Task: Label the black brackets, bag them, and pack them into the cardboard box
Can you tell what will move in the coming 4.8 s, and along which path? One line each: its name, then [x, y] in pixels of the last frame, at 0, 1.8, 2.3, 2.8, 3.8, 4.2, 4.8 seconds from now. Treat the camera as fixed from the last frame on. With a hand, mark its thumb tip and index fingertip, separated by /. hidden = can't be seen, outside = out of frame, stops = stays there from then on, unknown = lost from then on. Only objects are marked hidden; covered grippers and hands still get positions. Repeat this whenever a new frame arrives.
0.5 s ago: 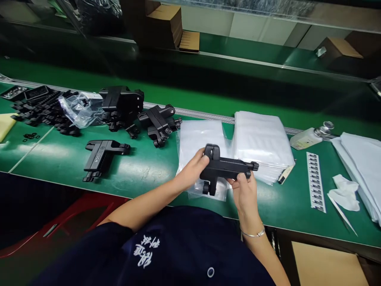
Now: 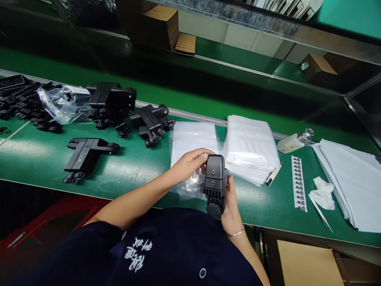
black plastic bracket: [215, 181] hidden [191, 167] [191, 167] [191, 167] [195, 173] [198, 177]
strip of barcode labels: [299, 184] [302, 184] [285, 195] [274, 193] stops
small barcode label: hidden hidden hidden [265, 212] [263, 197] [233, 188] [202, 180]
right hand: [230, 179]/[212, 168] [297, 197]/[306, 203] [290, 203]/[282, 209] [270, 218]/[271, 213] [264, 214]/[264, 204] [242, 188]/[239, 192] [208, 176]/[207, 182]

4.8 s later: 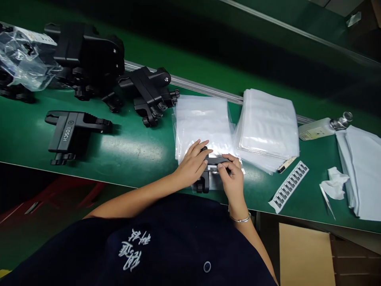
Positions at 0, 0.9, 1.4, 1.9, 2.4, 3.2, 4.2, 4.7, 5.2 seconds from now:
black plastic bracket: [208, 165] [208, 165] [208, 166] [211, 165] [217, 166] [217, 167] [270, 196] [293, 225] [279, 223]
small barcode label: [213, 168] [212, 168] [212, 168] [215, 168] hidden hidden [280, 197] hidden hidden
clear plastic bag: [208, 163] [208, 163] [208, 163] [208, 163] [208, 163] [208, 163] [207, 162] [210, 165] [206, 171]
left hand: [206, 160]/[213, 152] [205, 160]/[213, 152] [206, 160]/[213, 152] [202, 176]/[209, 170] [213, 176]/[218, 171] [174, 157]/[180, 151] [231, 208]/[238, 196] [205, 184]/[213, 186] [193, 179]/[202, 178]
right hand: [220, 165]/[218, 171] [219, 164]/[218, 171] [219, 165]/[218, 171] [228, 167]/[224, 165] [227, 172]/[227, 158] [235, 172]/[229, 160] [290, 214]/[298, 199] [291, 210]/[284, 192] unknown

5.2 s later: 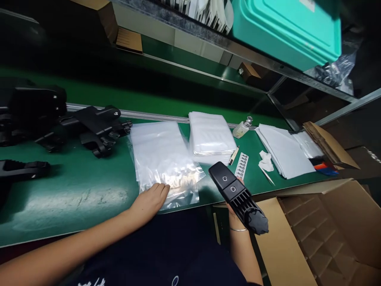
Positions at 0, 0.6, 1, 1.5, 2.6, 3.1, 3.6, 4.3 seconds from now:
black plastic bracket: [232, 196] [221, 200] [184, 198] [199, 202] [187, 169] [166, 172] [171, 187] [293, 224]
small barcode label: hidden hidden [187, 195] [203, 195] [189, 168] hidden hidden hidden
clear plastic bag: [170, 181] [173, 182] [172, 181] [174, 183] [179, 189] [181, 189] [185, 192] [293, 230]
left hand: [158, 193]/[169, 190] [160, 181]/[158, 183] [165, 180]/[163, 186] [168, 182]/[166, 189] [186, 184]/[192, 180] [214, 215]/[225, 214] unknown

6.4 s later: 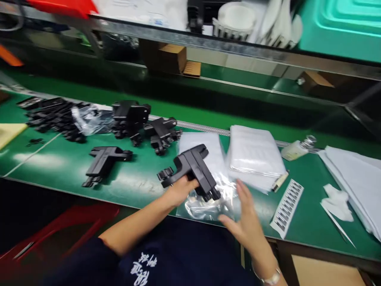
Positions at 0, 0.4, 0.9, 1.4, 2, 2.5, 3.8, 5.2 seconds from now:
black plastic bracket: [192, 168] [227, 198] [217, 188] [205, 185] [206, 196] [214, 194] [206, 180] [226, 198]
left hand: [205, 180]/[207, 174] [219, 183]/[217, 177] [208, 188]/[205, 172] [192, 192]/[203, 186] [197, 194]/[199, 175] [204, 201]/[204, 177] [199, 182]/[196, 165] [224, 178]/[229, 168]
right hand: [217, 211]/[229, 183] [232, 209]/[229, 192] [244, 193]/[240, 194] [237, 193]/[233, 186] [236, 206]/[231, 204] [243, 193]/[232, 197] [230, 183]/[227, 180] [242, 194]/[225, 186]

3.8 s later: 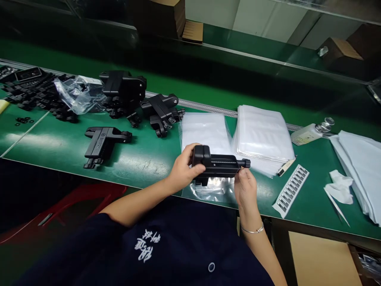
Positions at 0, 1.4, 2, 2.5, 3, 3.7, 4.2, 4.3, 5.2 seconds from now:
black plastic bracket: [214, 165] [232, 183] [223, 169] [207, 178] [208, 164] [213, 164] [213, 164] [213, 164] [214, 171]
strip of barcode labels: [291, 191] [291, 191] [291, 191] [291, 191] [286, 195] [279, 193] [279, 193] [280, 194] [292, 190]
small barcode label: hidden hidden hidden hidden hidden [281, 217] [297, 224] [307, 210] [219, 173]
left hand: [207, 168]/[203, 149] [235, 164]/[238, 153] [207, 158]/[214, 159] [214, 152]/[224, 162] [211, 152]/[208, 141] [283, 218]/[286, 215] [279, 221]/[281, 203] [275, 222]/[279, 196] [207, 166]/[216, 159]
right hand: [239, 168]/[234, 165] [250, 180]/[232, 171] [245, 175]/[241, 168] [219, 191]/[224, 174] [281, 220]/[280, 210] [285, 223]/[286, 219] [302, 231]/[297, 226] [296, 224]/[296, 214] [224, 167]/[225, 174]

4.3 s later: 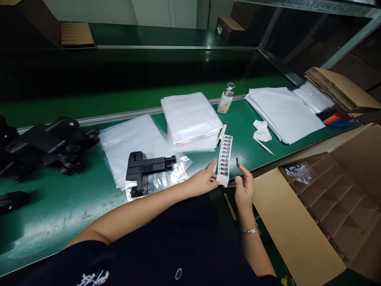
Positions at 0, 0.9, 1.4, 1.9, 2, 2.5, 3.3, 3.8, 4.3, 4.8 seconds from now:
black plastic bracket: [145, 168] [149, 175] [148, 176] [146, 175] [145, 175] [154, 173] [157, 171] [183, 160] [187, 157] [198, 179]
strip of barcode labels: [224, 159] [232, 151] stops
small barcode label: [238, 161] [155, 174] [152, 176] [151, 175] [150, 176] [155, 172] [164, 166] hidden hidden hidden
clear plastic bag: [156, 176] [156, 176] [156, 176] [156, 176] [156, 176] [156, 176] [156, 176] [154, 168] [150, 167] [155, 168]
left hand: [220, 186]/[219, 162] [141, 174]/[149, 162] [141, 174]/[150, 163] [138, 174]/[144, 162] [138, 179]/[147, 170] [151, 177]/[158, 175] [111, 178]/[117, 168] [184, 202]/[186, 179] [177, 194]/[181, 174] [150, 185]/[154, 179]
right hand: [234, 177]/[233, 169] [157, 166]/[161, 171] [156, 167]/[160, 172] [155, 168]/[159, 173] [154, 168]/[158, 173] [167, 167]/[164, 157] [175, 169]/[169, 159] [195, 164]/[191, 155] [198, 165]/[195, 156] [201, 178]/[196, 168]

